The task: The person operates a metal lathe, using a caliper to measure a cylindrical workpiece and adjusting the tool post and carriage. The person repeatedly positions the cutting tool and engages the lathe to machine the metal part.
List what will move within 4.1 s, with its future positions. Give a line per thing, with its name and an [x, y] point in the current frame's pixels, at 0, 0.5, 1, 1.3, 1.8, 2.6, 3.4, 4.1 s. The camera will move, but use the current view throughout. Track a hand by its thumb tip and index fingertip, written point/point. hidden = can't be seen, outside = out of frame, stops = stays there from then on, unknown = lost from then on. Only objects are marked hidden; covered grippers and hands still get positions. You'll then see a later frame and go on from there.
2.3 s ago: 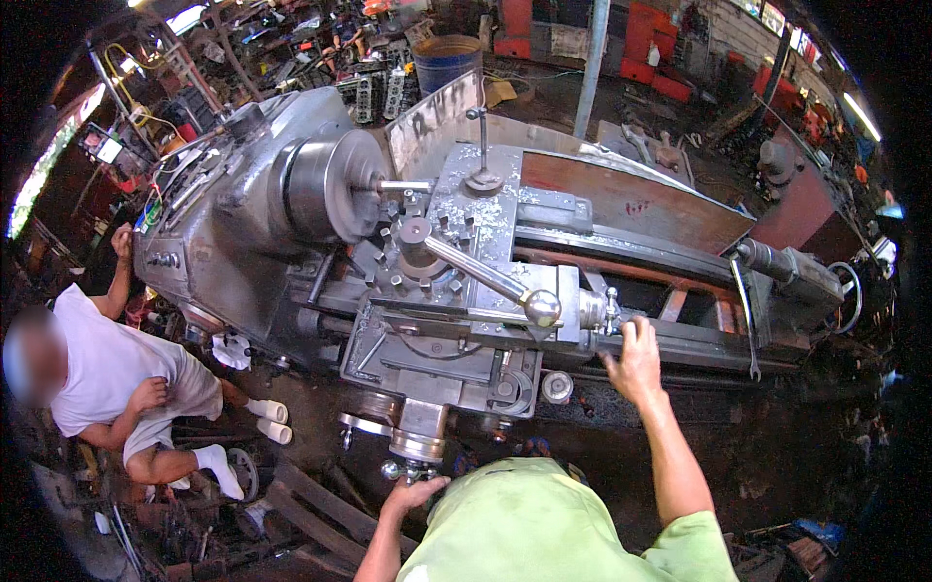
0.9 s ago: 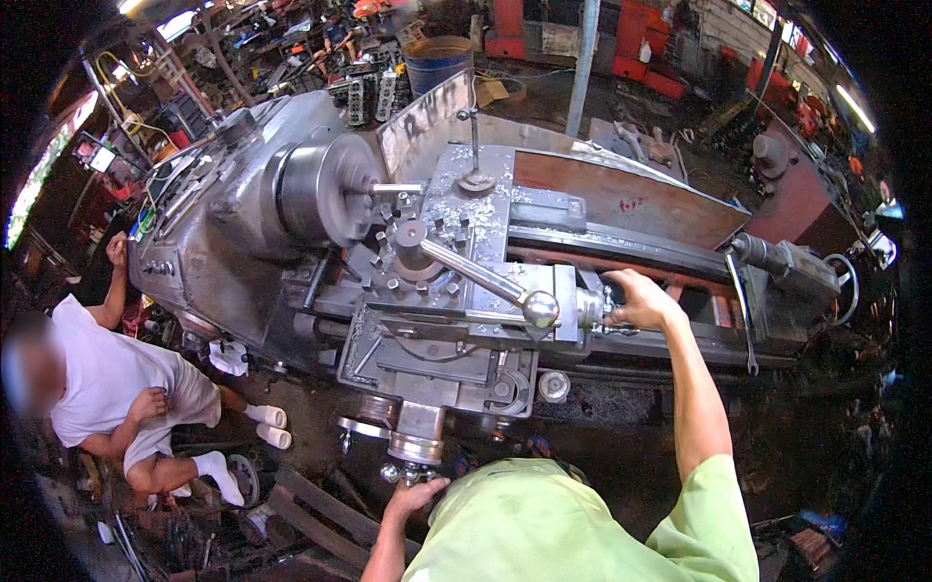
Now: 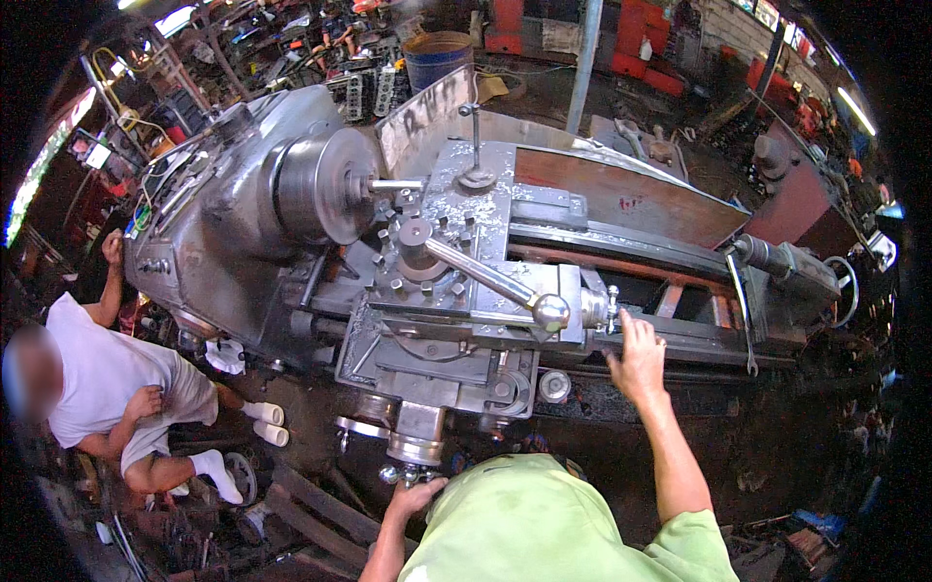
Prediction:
left hand: [446, 481]/[437, 480] [446, 480]/[437, 479] [445, 478]/[434, 474] [444, 479]/[432, 472] [427, 478]/[413, 463] [430, 497]/[404, 478] [407, 445]/[397, 439] [435, 458]/[376, 434]
right hand: [609, 350]/[628, 305] [610, 337]/[616, 310] [619, 328]/[628, 300] [607, 338]/[628, 311] [611, 324]/[615, 295] stops

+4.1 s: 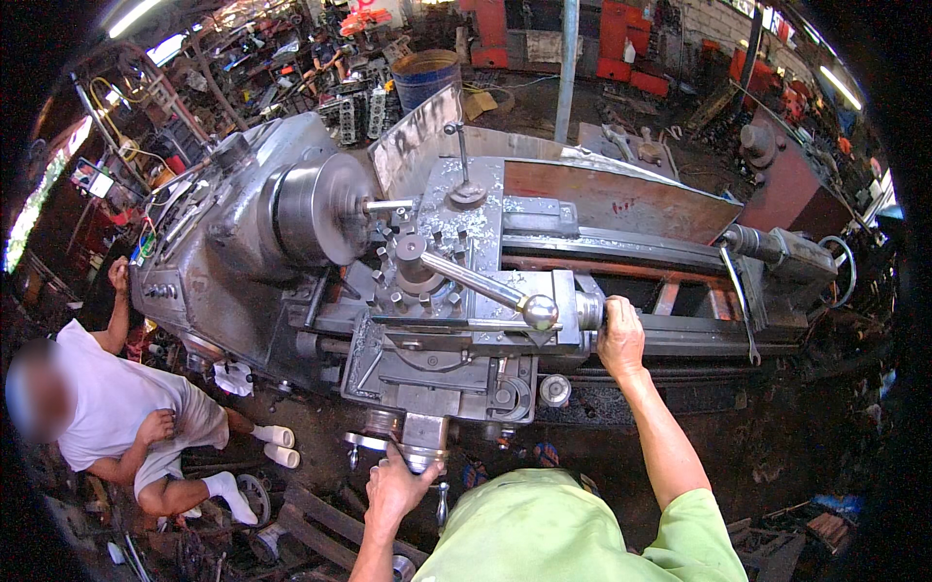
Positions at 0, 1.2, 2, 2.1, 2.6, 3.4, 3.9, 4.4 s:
left hand: [442, 468]/[383, 447] [417, 457]/[413, 445] [428, 457]/[409, 440] [428, 457]/[408, 439] [428, 458]/[408, 438] [435, 459]/[407, 437] [405, 464]/[370, 449] [605, 398]/[587, 367]
right hand: [609, 323]/[608, 307] [586, 337]/[579, 291] [593, 331]/[587, 288] [592, 328]/[587, 288] [601, 343]/[596, 286] [611, 325]/[612, 302] [610, 309]/[607, 300] [592, 326]/[594, 310]

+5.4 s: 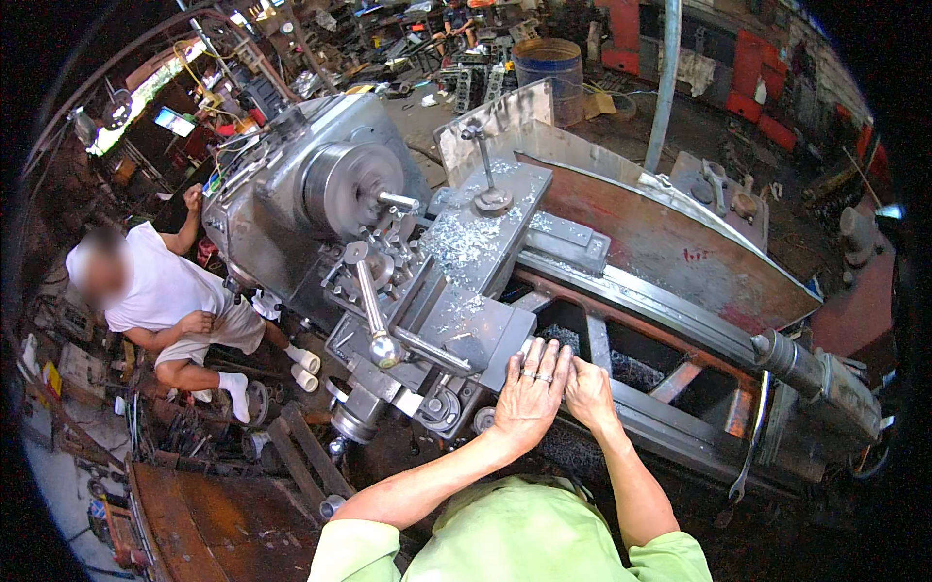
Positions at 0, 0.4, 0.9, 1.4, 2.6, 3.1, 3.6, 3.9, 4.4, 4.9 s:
left hand: [554, 385]/[564, 347] [559, 376]/[566, 340] [560, 373]/[567, 337] [554, 378]/[568, 337] [546, 385]/[568, 344] [549, 418]/[557, 373] [549, 413]/[557, 371] [550, 406]/[560, 366] [553, 395]/[566, 360] [557, 385]/[569, 352]
right hand: [564, 358]/[562, 362] [563, 354]/[559, 360] [564, 352]/[560, 367] [565, 401]/[578, 354] [570, 393]/[569, 360] [571, 392]/[564, 356] [570, 391]/[564, 358] [571, 388]/[564, 361] [570, 389]/[570, 370] [571, 393]/[580, 381]

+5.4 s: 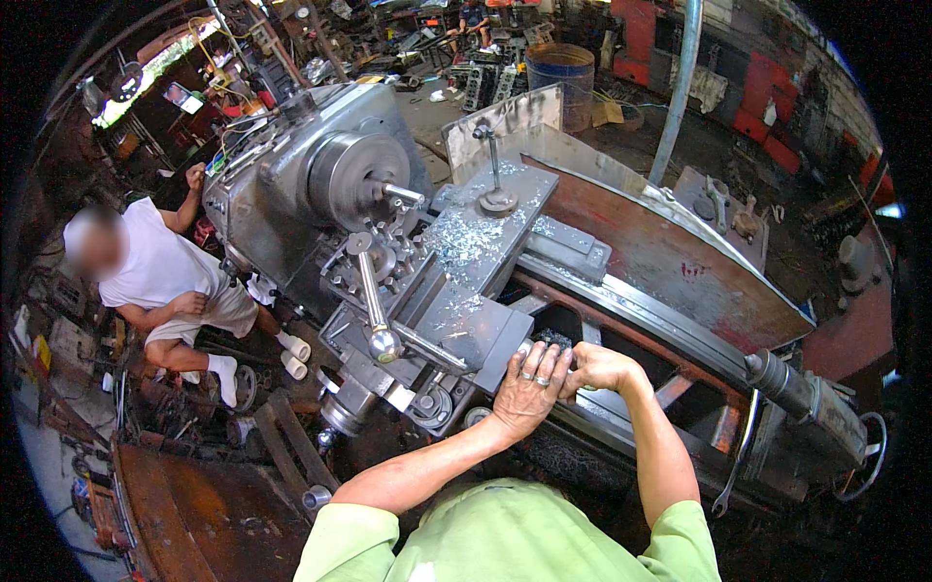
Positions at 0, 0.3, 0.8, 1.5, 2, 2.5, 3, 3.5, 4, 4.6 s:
left hand: [552, 382]/[565, 351] [554, 377]/[564, 345] [554, 373]/[564, 337] [538, 388]/[569, 339] [545, 392]/[565, 354] [543, 401]/[559, 361] [553, 384]/[575, 345] [543, 405]/[555, 368] [549, 390]/[562, 357] [556, 376]/[570, 345]
right hand: [564, 396]/[566, 393] [563, 393]/[565, 390] [559, 382]/[556, 381] [563, 396]/[570, 366] [564, 386]/[572, 359] [559, 380]/[571, 360] [557, 378]/[570, 366] [557, 370]/[567, 374] [560, 367]/[564, 364] [561, 362]/[558, 371]

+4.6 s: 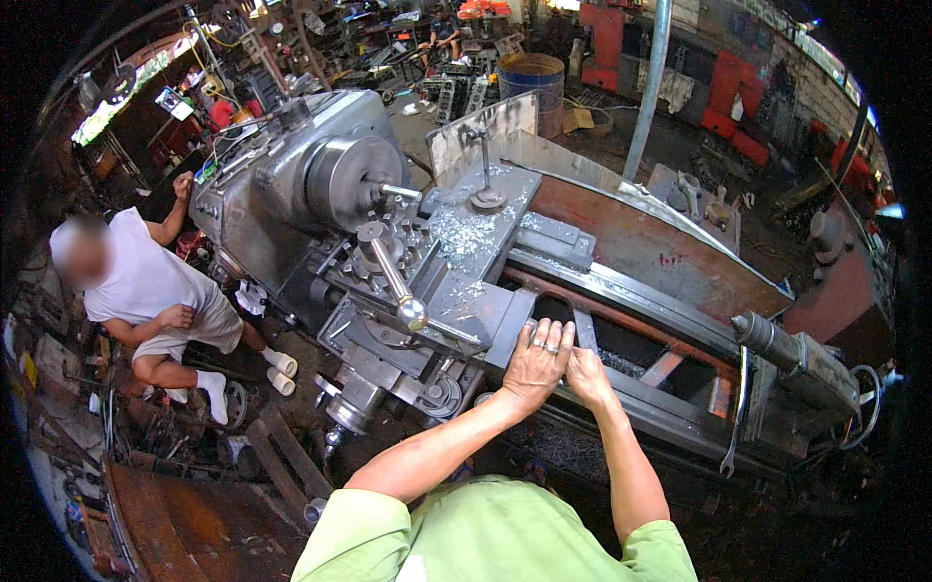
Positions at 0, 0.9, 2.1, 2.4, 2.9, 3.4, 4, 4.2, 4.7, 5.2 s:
left hand: [557, 357]/[569, 324] [548, 368]/[563, 337] [552, 377]/[564, 336] [557, 364]/[569, 329] [560, 353]/[568, 321] [546, 366]/[561, 336] [551, 369]/[572, 333] [561, 360]/[580, 318] [556, 363]/[565, 327] [554, 355]/[563, 331]
right hand: [560, 343]/[556, 355] [566, 387]/[570, 345] [564, 360]/[573, 357] [562, 359]/[573, 366] [564, 355]/[568, 363] [570, 360]/[579, 336] [555, 360]/[568, 356] [555, 357]/[566, 358] [559, 344]/[557, 353] [564, 343]/[556, 360]

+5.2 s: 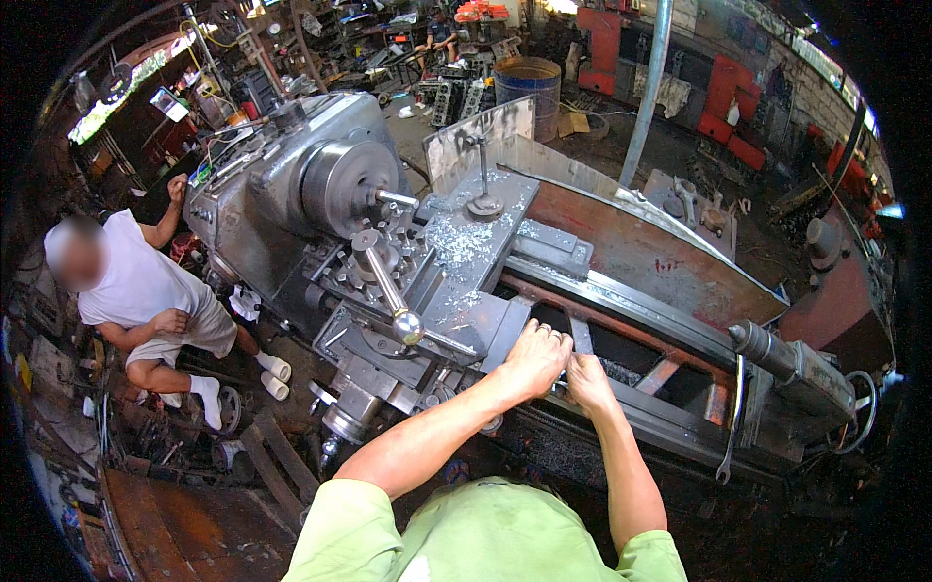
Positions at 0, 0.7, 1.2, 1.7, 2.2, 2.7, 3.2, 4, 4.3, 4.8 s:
left hand: [551, 364]/[560, 340] [543, 409]/[568, 358] [324, 415]/[302, 389] [344, 442]/[332, 413] [359, 444]/[327, 406] [355, 438]/[315, 402] [466, 447]/[465, 418] [555, 379]/[562, 343] [557, 367]/[564, 333] [558, 361]/[565, 331]
right hand: [561, 352]/[553, 368] [560, 361]/[563, 349] [571, 356]/[576, 348] [575, 375]/[577, 368] [571, 382]/[575, 373] [565, 381]/[570, 374] [557, 358]/[564, 364] [560, 348]/[556, 355] stops

